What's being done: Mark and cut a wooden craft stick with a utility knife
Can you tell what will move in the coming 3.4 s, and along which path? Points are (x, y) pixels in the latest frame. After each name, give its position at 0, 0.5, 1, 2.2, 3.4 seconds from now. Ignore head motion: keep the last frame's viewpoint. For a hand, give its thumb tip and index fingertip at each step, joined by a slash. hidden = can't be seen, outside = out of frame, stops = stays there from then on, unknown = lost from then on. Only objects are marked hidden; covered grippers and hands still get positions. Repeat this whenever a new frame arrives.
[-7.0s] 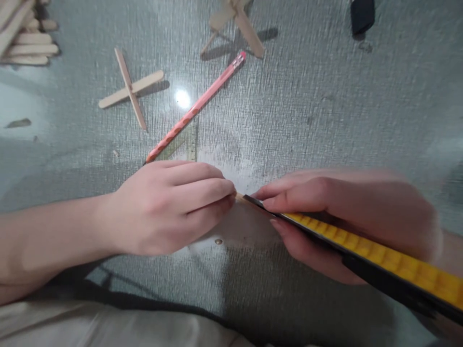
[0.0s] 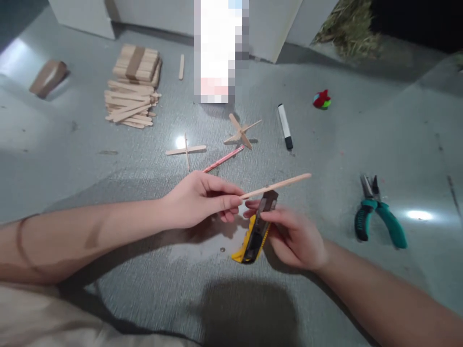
yellow and black utility knife: (257, 229) (306, 246) hidden hidden (362, 311)
wooden craft stick with a small cut: (271, 188) (347, 274) hidden outside (294, 197)
left hand: (247, 209)/(249, 203) (289, 285)/(305, 259) outside (327, 328)/outside (272, 203)/(261, 206)
right hand: (262, 228)/(253, 219) (293, 259)/(307, 239) unknown

